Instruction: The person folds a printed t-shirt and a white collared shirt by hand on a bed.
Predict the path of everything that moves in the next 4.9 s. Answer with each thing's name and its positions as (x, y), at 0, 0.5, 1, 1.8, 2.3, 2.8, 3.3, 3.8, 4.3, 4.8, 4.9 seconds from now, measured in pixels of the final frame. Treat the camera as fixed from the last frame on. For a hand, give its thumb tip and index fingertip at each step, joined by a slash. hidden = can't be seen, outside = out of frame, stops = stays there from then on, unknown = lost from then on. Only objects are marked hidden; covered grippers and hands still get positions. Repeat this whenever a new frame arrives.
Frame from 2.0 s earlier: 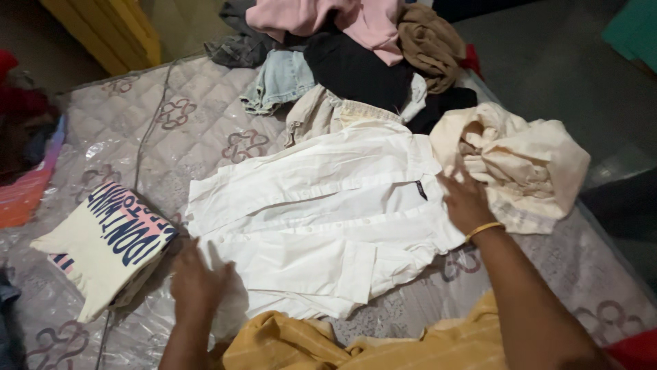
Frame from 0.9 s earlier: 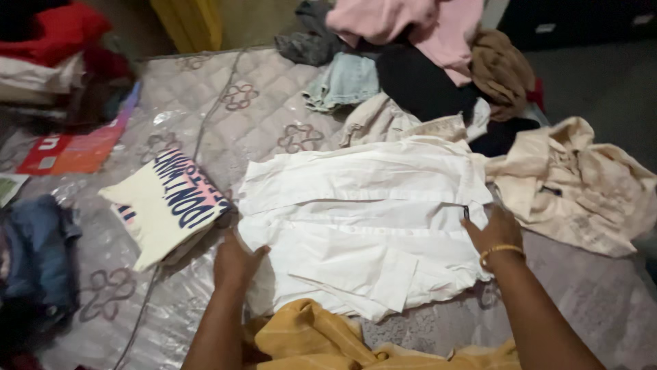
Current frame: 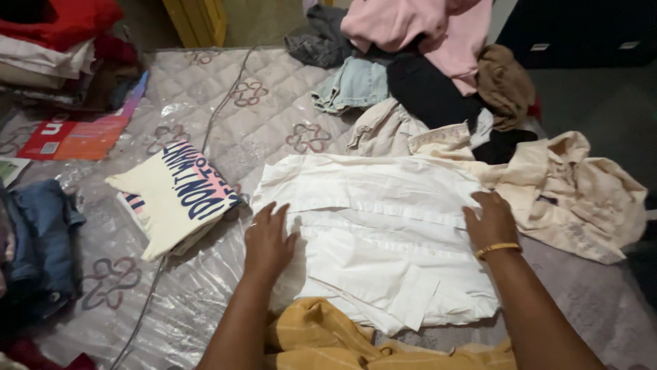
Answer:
white collared shirt: (375, 236) (389, 233) (391, 233) (397, 232) stops
left hand: (294, 233)/(284, 206) (277, 237)/(257, 227) (269, 233)/(260, 236) (303, 233)/(293, 227) (299, 224)/(295, 227) (301, 222)/(300, 224) (302, 221)/(301, 223) (302, 222)/(301, 222) (303, 223)/(298, 225) (296, 223)/(295, 225) (296, 224)/(296, 225)
right hand: (465, 210)/(472, 197) (332, 219)/(326, 211) (315, 215)/(307, 197) (302, 212)/(303, 209) (302, 214)/(304, 212) (311, 220)/(313, 215) (307, 220)/(310, 217) (308, 220)/(309, 218) (306, 224)/(308, 221) stops

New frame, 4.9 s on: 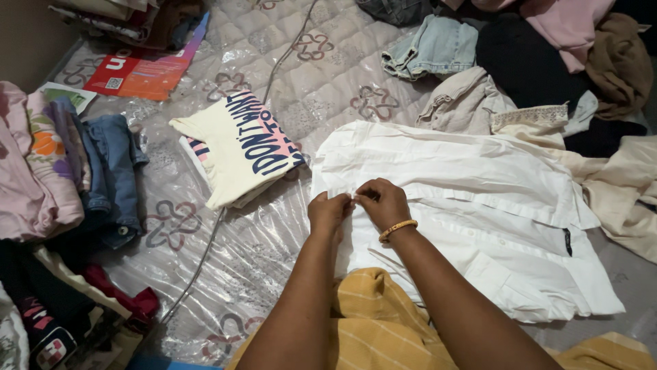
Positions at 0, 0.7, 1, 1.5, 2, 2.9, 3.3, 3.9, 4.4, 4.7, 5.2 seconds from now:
left hand: (347, 194)/(346, 195) (352, 194)/(341, 194) (352, 195)/(342, 194) (350, 196)/(343, 193) (339, 188)/(327, 183) (370, 209)/(351, 195) (396, 239)/(374, 221) (431, 216)/(431, 205) (440, 236)/(430, 234) (445, 235)/(430, 225) (438, 233)/(424, 220)
right hand: (356, 199)/(360, 192) (357, 201)/(361, 197) (358, 201)/(360, 197) (358, 198)/(357, 197) (379, 190)/(380, 182) (463, 267)/(470, 237) (534, 257)/(542, 240) (473, 248)/(471, 235) (452, 205)/(448, 198) (438, 209)/(437, 199) (448, 198)/(447, 198)

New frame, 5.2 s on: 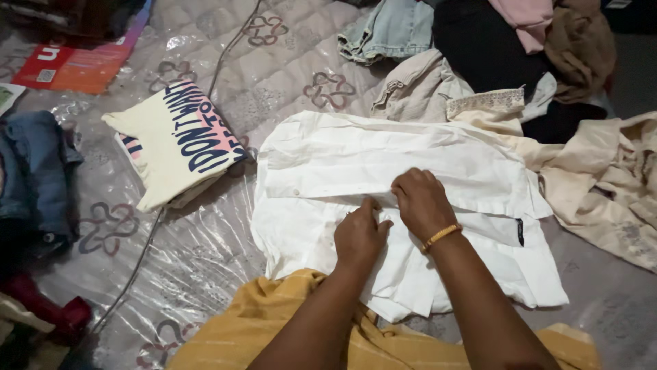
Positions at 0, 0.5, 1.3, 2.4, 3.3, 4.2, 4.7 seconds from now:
left hand: (389, 226)/(376, 214) (386, 219)/(382, 217) (384, 216)/(377, 219) stops
right hand: (396, 190)/(396, 190) (390, 211)/(388, 210) (393, 214)/(393, 212) (393, 213)/(394, 213) (393, 212)/(394, 211) (389, 218)/(392, 215) (388, 217)/(391, 214)

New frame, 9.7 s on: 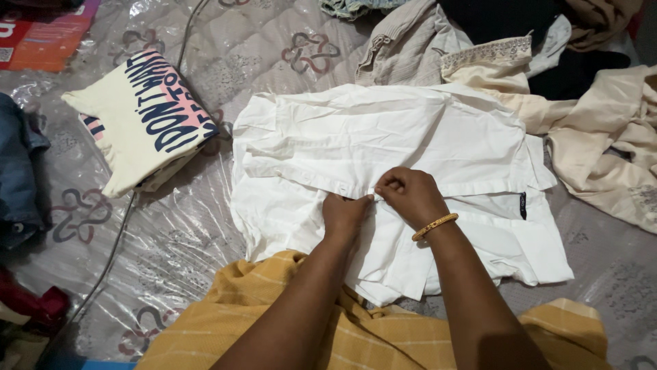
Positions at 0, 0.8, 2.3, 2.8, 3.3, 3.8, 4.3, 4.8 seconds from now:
white collared shirt: (394, 191) (394, 193) (361, 183) (369, 184) (384, 188) (371, 188) stops
left hand: (373, 196)/(362, 190) (374, 198)/(364, 202) (284, 153)/(295, 172) (431, 286)/(450, 235) (441, 231)/(438, 221) (450, 233)/(450, 220) (450, 221)/(453, 215) (450, 234)/(464, 202)
right hand: (377, 190)/(381, 188) (376, 187)/(380, 188) (503, 216)/(517, 207) (510, 231)/(521, 221) (536, 204)/(546, 196) (466, 202)/(464, 195) (491, 186)/(490, 186) (488, 201)/(487, 199)

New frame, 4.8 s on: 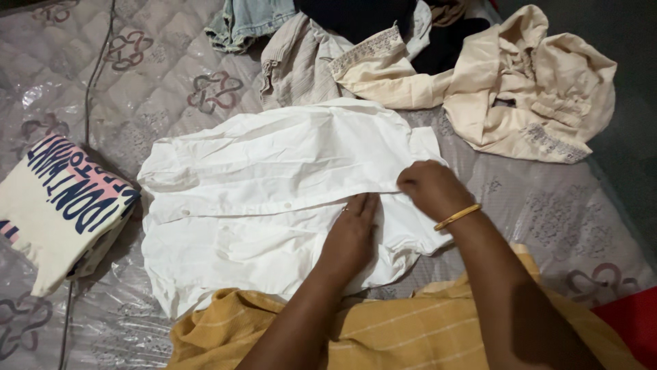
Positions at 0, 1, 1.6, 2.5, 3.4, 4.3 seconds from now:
white collared shirt: (296, 203) (317, 210) (330, 201) (319, 212) (337, 207) (340, 212)
left hand: (373, 227)/(375, 194) (267, 246)/(252, 221) (196, 257)/(178, 273) (190, 232)/(182, 237) (225, 266)/(229, 226) (256, 299)/(263, 291)
right hand: (401, 184)/(402, 183) (444, 180)/(459, 171) (453, 191)/(470, 155) (410, 184)/(410, 151) (401, 172)/(404, 143) (429, 163)/(439, 139)

